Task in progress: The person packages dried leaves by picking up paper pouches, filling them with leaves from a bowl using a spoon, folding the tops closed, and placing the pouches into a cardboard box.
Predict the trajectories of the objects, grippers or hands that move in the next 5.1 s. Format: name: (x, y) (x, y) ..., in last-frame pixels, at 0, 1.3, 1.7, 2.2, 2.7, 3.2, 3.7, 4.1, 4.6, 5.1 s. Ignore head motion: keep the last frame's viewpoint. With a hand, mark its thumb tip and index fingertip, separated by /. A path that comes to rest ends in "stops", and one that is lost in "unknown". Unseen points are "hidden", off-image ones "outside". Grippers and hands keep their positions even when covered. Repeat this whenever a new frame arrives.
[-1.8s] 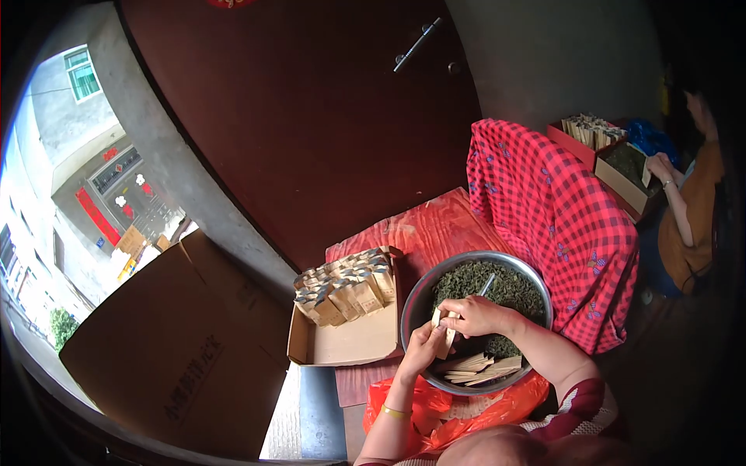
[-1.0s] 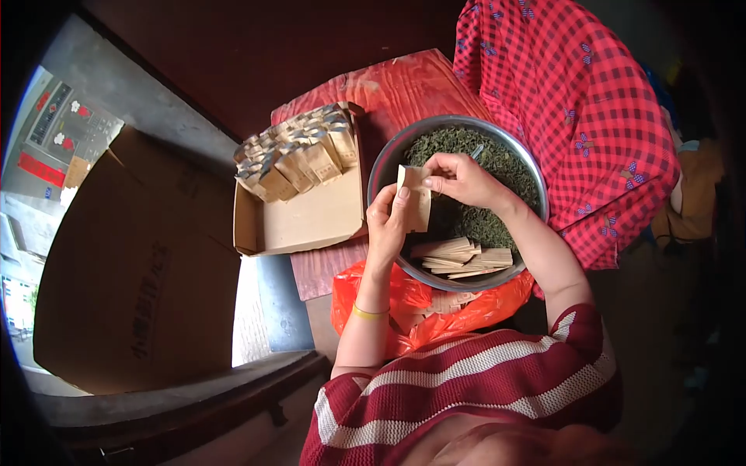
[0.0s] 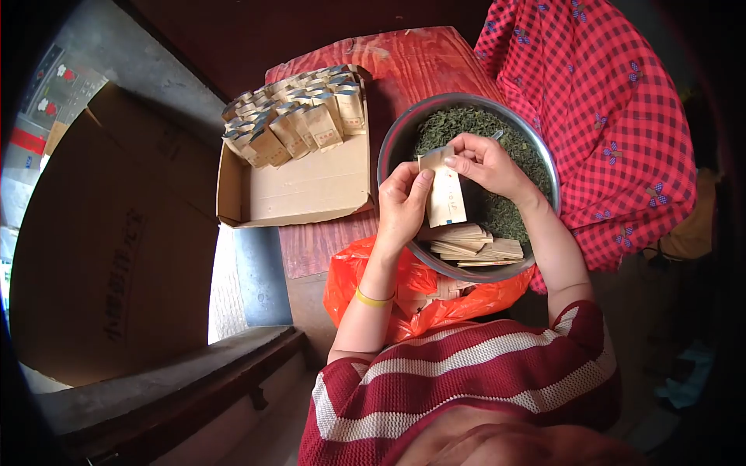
kraft paper pouch: (443, 189) (445, 180) (443, 165) (345, 115) (341, 125) hidden hidden hidden hidden hidden
left hand: (429, 171)/(431, 168) (437, 173)/(449, 171) (431, 169)/(432, 164) (341, 121)/(348, 123) (328, 128)/(326, 132) (387, 220)/(339, 80) (354, 236)/(278, 89) (391, 188)/(305, 66) (459, 207)/(370, 75) (459, 233)/(465, 211)
right hand: (448, 165)/(445, 164) (459, 177)/(439, 152) (447, 164)/(446, 156) (452, 152)/(444, 147) (452, 155)/(441, 149) (596, 298)/(584, 308) (649, 336)/(645, 337) (608, 293)/(601, 287) (616, 256)/(607, 241) (548, 268)/(545, 264)

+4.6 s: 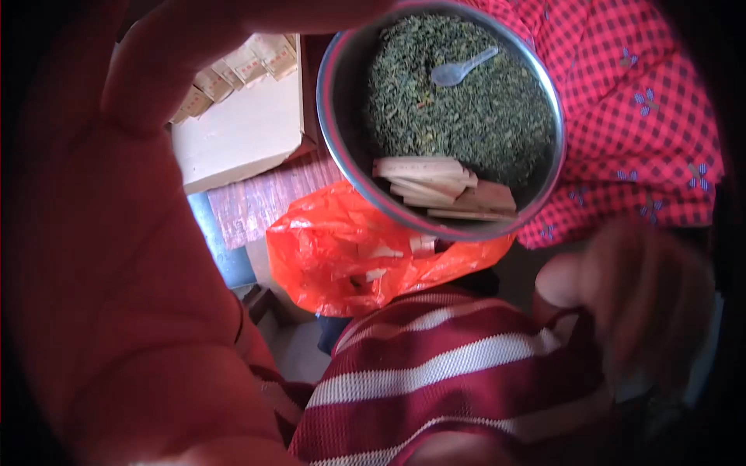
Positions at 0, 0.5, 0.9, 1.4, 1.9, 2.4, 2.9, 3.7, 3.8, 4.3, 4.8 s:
stack of flat paper pouches: (442, 188) (442, 188) (442, 188) (442, 188) (442, 188) (462, 191) (473, 197) (478, 196) (479, 195) (479, 191) (517, 189)
red checkered cloth cover: (624, 116) (624, 116) (624, 116) (621, 83) (630, 111) (637, 140) (639, 154) (631, 122) stops
right hand: (653, 246)/(647, 224) (540, 217)/(536, 212) (533, 200)/(532, 190) (517, 168)/(512, 158) (508, 173)/(501, 164) (488, 177)/(480, 168) (496, 181)/(487, 173) (491, 184)/(481, 175) (491, 186)/(480, 176) (480, 271)/(471, 260) (401, 255)/(374, 224)

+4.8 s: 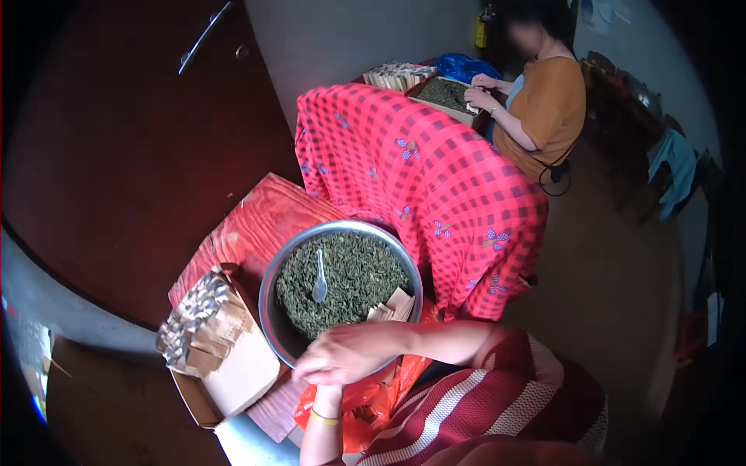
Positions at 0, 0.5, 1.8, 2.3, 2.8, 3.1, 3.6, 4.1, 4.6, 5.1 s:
kraft paper pouch: hidden (352, 326) (318, 319) (314, 314) (309, 312) (310, 312) (308, 313) (307, 313) (306, 318) (303, 317)
clear plastic spoon: (319, 280) (319, 280) (319, 280) (319, 280) (326, 288) (322, 292) (301, 258) (307, 262) (294, 299) (300, 271)
stack of flat paper pouches: (393, 309) (377, 330) stops
left hand: (360, 341)/(358, 324) (335, 334)/(337, 332) (308, 320)/(304, 317) (318, 324)/(292, 307) (319, 322)/(294, 310) (318, 323)/(293, 310) (319, 321)/(293, 309) (317, 321)/(292, 309) (316, 323)/(292, 311) (311, 324)/(288, 311)
right hand: (315, 381)/(304, 377) (303, 298)/(296, 297) (315, 309)/(316, 316) (310, 303)/(313, 306) (315, 268)/(310, 254) (311, 285)/(304, 265) (297, 245)/(302, 241) (296, 242)/(304, 250) (285, 289)/(293, 285) (293, 255)/(299, 251)

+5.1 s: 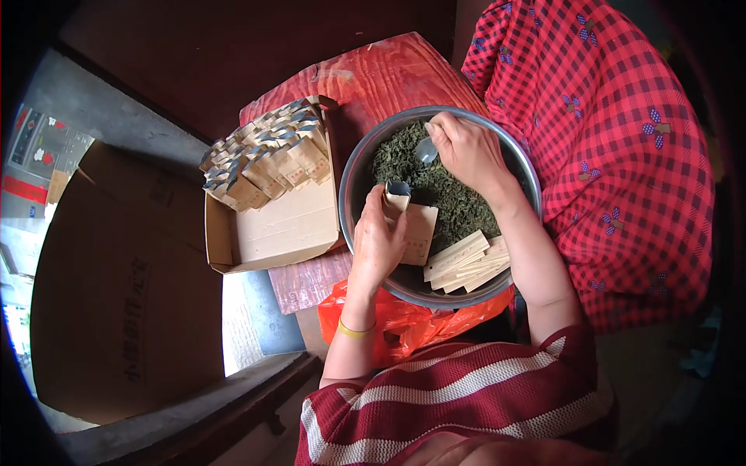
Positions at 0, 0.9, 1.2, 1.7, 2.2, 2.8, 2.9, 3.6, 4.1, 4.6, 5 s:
clear plastic spoon: (427, 149) (403, 173) (425, 169) (418, 157) (396, 187) (393, 196) (392, 197) (416, 166) (413, 166) (432, 160) (432, 160)
left hand: (401, 214)/(384, 186) (404, 216)/(385, 186) (405, 218)/(385, 188) (405, 217)/(384, 187) (408, 218)/(387, 188) (408, 218)/(388, 191) (410, 220)/(391, 191) (407, 213)/(384, 184) (407, 213)/(384, 184) (407, 211)/(392, 185) (414, 224)/(414, 210)
right hand: (431, 126)/(438, 127) (415, 160)/(424, 159) (426, 141)/(437, 145) (429, 124)/(430, 136) (401, 176)/(409, 175) (394, 181)/(404, 181) (394, 182)/(403, 182) (424, 132)/(430, 137) (421, 143)/(429, 145) (407, 201)/(406, 192) (416, 209)/(408, 197)

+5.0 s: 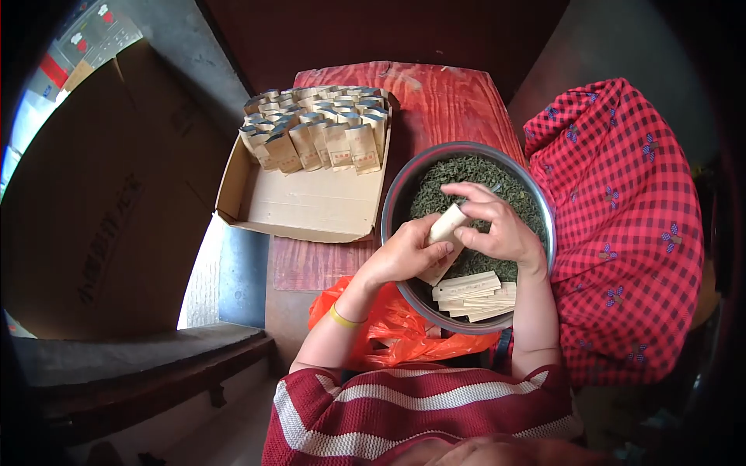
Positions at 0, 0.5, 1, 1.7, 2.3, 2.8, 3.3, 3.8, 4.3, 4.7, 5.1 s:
kraft paper pouch: (445, 226) (445, 232) (440, 228) (440, 226) (442, 236) (346, 167) (344, 146) (345, 150) hidden hidden hidden
kraft paper pouch: (439, 267) (439, 267) (439, 267) (439, 267) (439, 267) (439, 267) (439, 267) (439, 267) (445, 259) (460, 222) (457, 224)
left hand: (455, 246)/(456, 233) (455, 246)/(453, 227) (457, 240)/(453, 233) (439, 214)/(450, 213) (438, 218)/(443, 219) (332, 161)/(336, 169) (332, 144)/(338, 145) (331, 146)/(323, 138) (441, 249)/(442, 222) (422, 193)/(425, 196) (429, 204)/(419, 184)
right hand: (465, 233)/(461, 220) (450, 242)/(450, 222) (445, 233)/(448, 223) (455, 210)/(458, 190) (456, 210)/(455, 192) (466, 192)/(462, 181) (470, 195)/(463, 185) (470, 195)/(465, 185) (478, 184)/(469, 177) (467, 195)/(462, 190) (465, 218)/(467, 222)

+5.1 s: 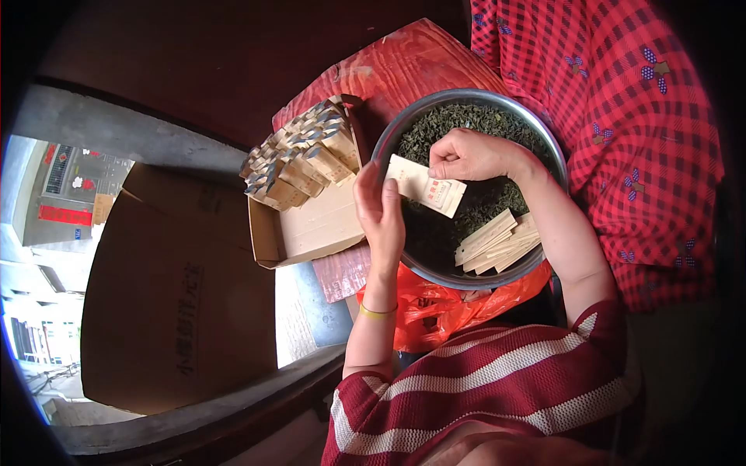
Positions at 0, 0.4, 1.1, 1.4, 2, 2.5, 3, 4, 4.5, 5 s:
kraft paper pouch: (425, 185) (404, 175) (411, 199) (416, 204) (428, 211) (436, 211) (430, 212) stops
clear plastic spoon: (426, 146) (426, 146) (426, 146) (426, 146) (426, 146) (426, 146) (443, 168) (418, 150) (435, 154) (443, 150)
left hand: (392, 181)/(379, 168) (409, 188)/(397, 165) (430, 210)/(393, 174) (434, 215)/(399, 178) (438, 222)/(418, 189) (442, 225)/(422, 196) (441, 222)/(421, 195) (442, 224)/(420, 195) stops
right hand: (432, 176)/(442, 177) (423, 171)/(428, 165) (422, 181)/(424, 186) (416, 186)/(429, 197) (433, 203)/(436, 206) (444, 198)/(445, 202) (442, 151)/(442, 151) (450, 141)/(449, 135) (435, 142)/(440, 143) (439, 107)/(450, 126)

